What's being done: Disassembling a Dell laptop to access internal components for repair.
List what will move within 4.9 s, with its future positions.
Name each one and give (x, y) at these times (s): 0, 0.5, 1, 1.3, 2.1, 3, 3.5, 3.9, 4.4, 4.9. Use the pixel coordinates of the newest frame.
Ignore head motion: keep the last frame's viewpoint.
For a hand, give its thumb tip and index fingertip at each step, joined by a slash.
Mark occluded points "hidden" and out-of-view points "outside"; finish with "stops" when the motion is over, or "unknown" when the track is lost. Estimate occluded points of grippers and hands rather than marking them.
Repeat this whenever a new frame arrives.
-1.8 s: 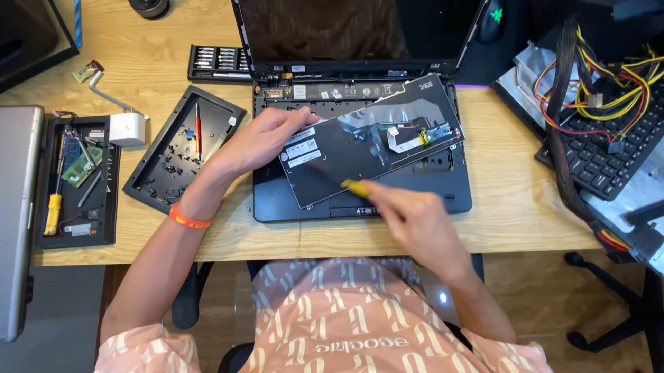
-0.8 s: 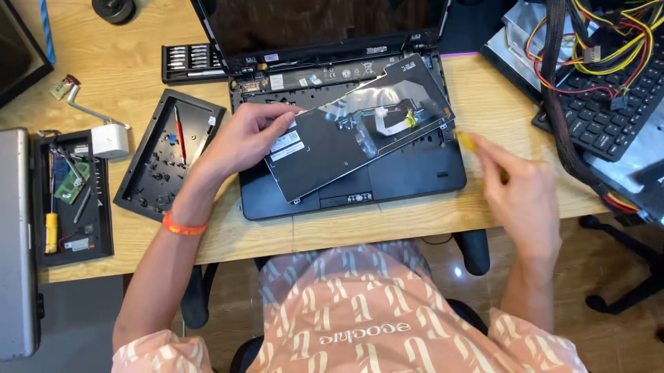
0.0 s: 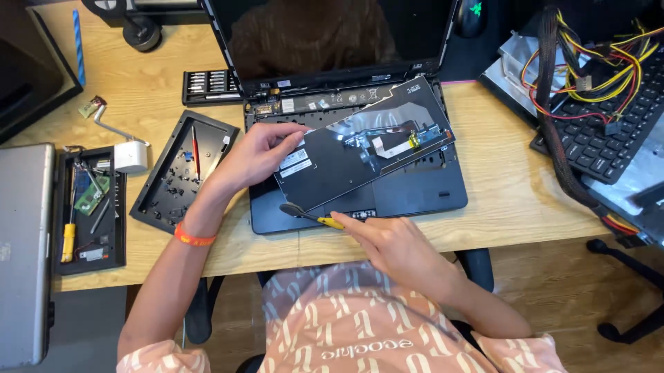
black laptop keyboard: (363, 143) (356, 143) (345, 138) (355, 147) (375, 139) outside (655, 124) stops
yellow-handled brush: (330, 222) (453, 175) (386, 183) (433, 149) hidden (516, 118) stops
black laptop palmrest cover: (365, 197) (365, 197) (365, 197) (365, 197) (365, 197) (365, 197) (365, 197) (365, 197) (365, 197) (349, 144)
left hand: (303, 137)/(315, 136) (302, 132)/(314, 131) (290, 125)/(298, 120) (305, 129)/(312, 125) (308, 134)/(323, 126) (323, 132)/(340, 136) (330, 132)/(336, 113) (305, 128)/(300, 91) (275, 113)/(270, 92) (298, 125)/(273, 97)
right hand: (351, 237)/(337, 208) (468, 187)/(464, 169) (410, 200)/(401, 174) (446, 164)/(436, 149) (470, 137)/(501, 75) (638, 183)/outside (587, 127)/(615, 101) (406, 101)/(405, 83) (427, 89)/(440, 77) (424, 90)/(438, 75)

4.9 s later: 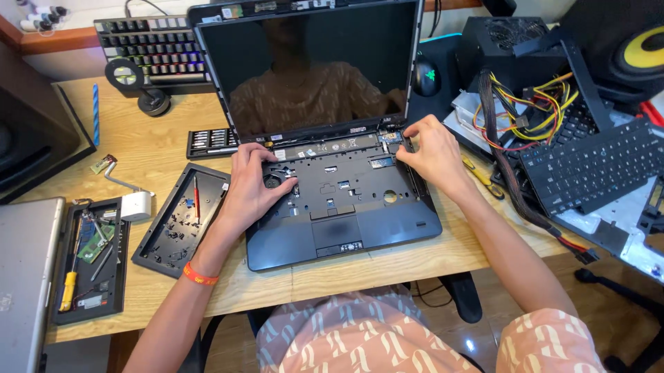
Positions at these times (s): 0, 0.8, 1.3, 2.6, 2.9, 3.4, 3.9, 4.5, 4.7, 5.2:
yellow-handled brush: (477, 172) hidden hidden hidden (458, 169) (472, 131) (438, 226) (430, 224) (351, 275) (363, 200)
black laptop palmrest cover: (337, 197) (336, 196) (348, 162) (302, 123) (285, 114) (338, 220) (363, 230) stops
left hand: (293, 183)/(271, 160) (278, 171)/(259, 151) (259, 158)/(274, 151) (194, 146)/(213, 142) (191, 174)/(188, 162) (271, 263)/(258, 249) (287, 294)/(296, 256) (285, 295)/(302, 253) (291, 278)/(311, 255) (295, 296)/(307, 256)
right hand: (398, 149)/(408, 137) (398, 134)/(390, 133) (440, 101)/(429, 111) (438, 159)/(447, 146) (440, 149)/(446, 140) (459, 132)/(455, 124) (438, 230)/(440, 206) (444, 248)/(423, 219) (378, 290)/(351, 265) (376, 216)/(361, 198)

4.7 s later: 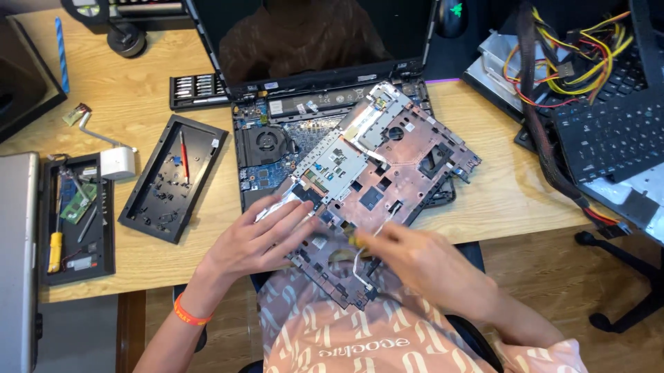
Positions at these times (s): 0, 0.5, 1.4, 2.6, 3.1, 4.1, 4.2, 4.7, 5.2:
yellow-handled brush: (358, 240) (360, 157) (466, 198) (362, 190) (345, 205) (510, 125) stops
black laptop palmrest cover: (371, 189) (368, 188) (373, 193) (370, 183) (366, 183) (364, 190) (364, 189) (376, 187) (415, 140)
left hand: (293, 241)/(315, 218) (297, 259)/(310, 221) (283, 226)/(304, 195) (288, 235)/(304, 187) (287, 240)/(302, 177) (286, 226)/(300, 200) (285, 225)/(300, 199) (289, 237)/(294, 211) (273, 183)/(289, 179)
right hand: (387, 258)/(358, 231) (387, 177)/(371, 157) (480, 205)/(476, 179) (387, 191)/(373, 175) (367, 216)/(347, 198) (492, 132)/(495, 112) (498, 133)/(501, 111) (445, 170)/(462, 114) (546, 168)/(526, 168)

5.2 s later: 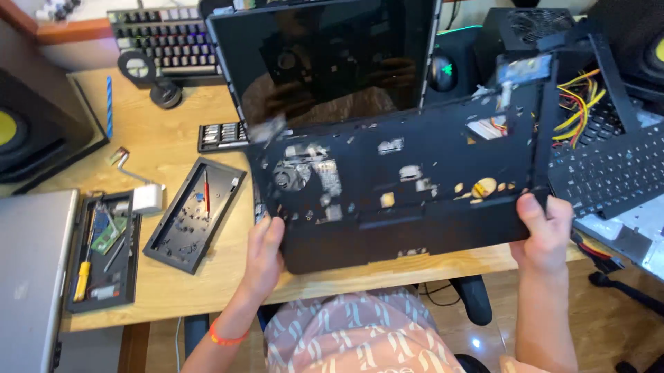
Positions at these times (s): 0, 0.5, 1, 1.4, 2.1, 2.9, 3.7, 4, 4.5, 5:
yellow-handled brush: (450, 167) (450, 167) (450, 167) (450, 167) (450, 167) (376, 154) (313, 218) (322, 183) (305, 230) (409, 153)
black laptop palmrest cover: (405, 181) (583, 113) (569, 110) (563, 110) (556, 118) stops
left hand: (277, 223)/(292, 219) (296, 227)/(321, 219) (308, 232)/(314, 223) (317, 241)/(317, 206) (302, 227)/(304, 204) (285, 193)/(285, 167) (277, 189)/(280, 166) (282, 193)/(280, 169) (281, 194)/(280, 168) (284, 196)/(285, 174)
right hand: (524, 203)/(507, 203) (653, 191)/(643, 181) (615, 186)/(662, 174) (594, 192)/(632, 173) (438, 179)/(436, 165) (411, 159)/(395, 136) (335, 228)/(319, 210) (358, 188)/(343, 171) (332, 227)/(329, 222) (423, 147)/(426, 145)

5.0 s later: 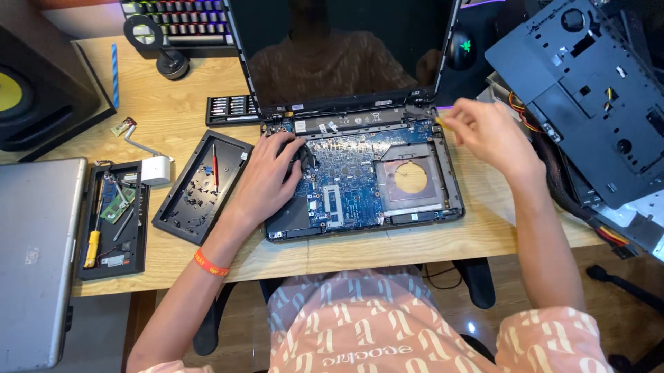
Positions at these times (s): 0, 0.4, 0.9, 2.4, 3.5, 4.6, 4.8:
yellow-handled brush: (441, 121) (464, 188) (465, 137) (461, 114) hidden (395, 119) (395, 119)
left hand: (298, 163)/(300, 140) (297, 164)/(300, 139) (299, 164)/(302, 139) (275, 152)/(276, 137) (175, 167)/(174, 156) (213, 173)/(201, 172) (219, 173)/(207, 165)
right hand: (445, 121)/(448, 120) (465, 193)/(465, 191) (465, 141)/(472, 141) (470, 125)/(474, 115) (398, 150)/(395, 141) (403, 148)/(399, 141) (402, 146)/(398, 140)

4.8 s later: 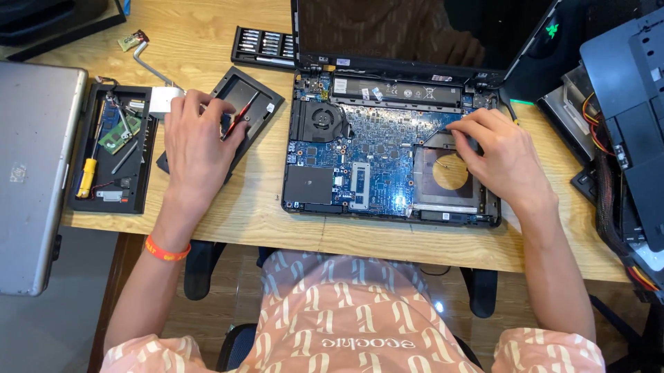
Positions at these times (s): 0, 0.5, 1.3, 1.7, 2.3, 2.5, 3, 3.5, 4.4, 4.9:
red precision screwdriver: (241, 114) (229, 102) (245, 106) (217, 127) (358, 176) (370, 158) (374, 168) stops
black tray of screws: (228, 130) (228, 130) (228, 130) (228, 130) (228, 130) (228, 130) (224, 134) (220, 128) (211, 107) (213, 107)
left hand: (241, 126)/(228, 114) (221, 108)/(216, 102) (224, 113)/(237, 99) (193, 132)/(206, 119) (336, 189)/(345, 171) (278, 141)/(276, 109) (251, 155)/(253, 124) (247, 152)/(216, 87) (240, 136)/(192, 87) (240, 137)/(194, 90)
right hand: (456, 135)/(453, 127) (455, 137)/(452, 129) (454, 138)/(451, 128) (456, 138)/(451, 128) (373, 191)/(362, 174) (392, 173)/(383, 159) (398, 178)/(385, 164) (396, 177)/(385, 163) (397, 180)/(386, 166) (400, 180)/(387, 165)

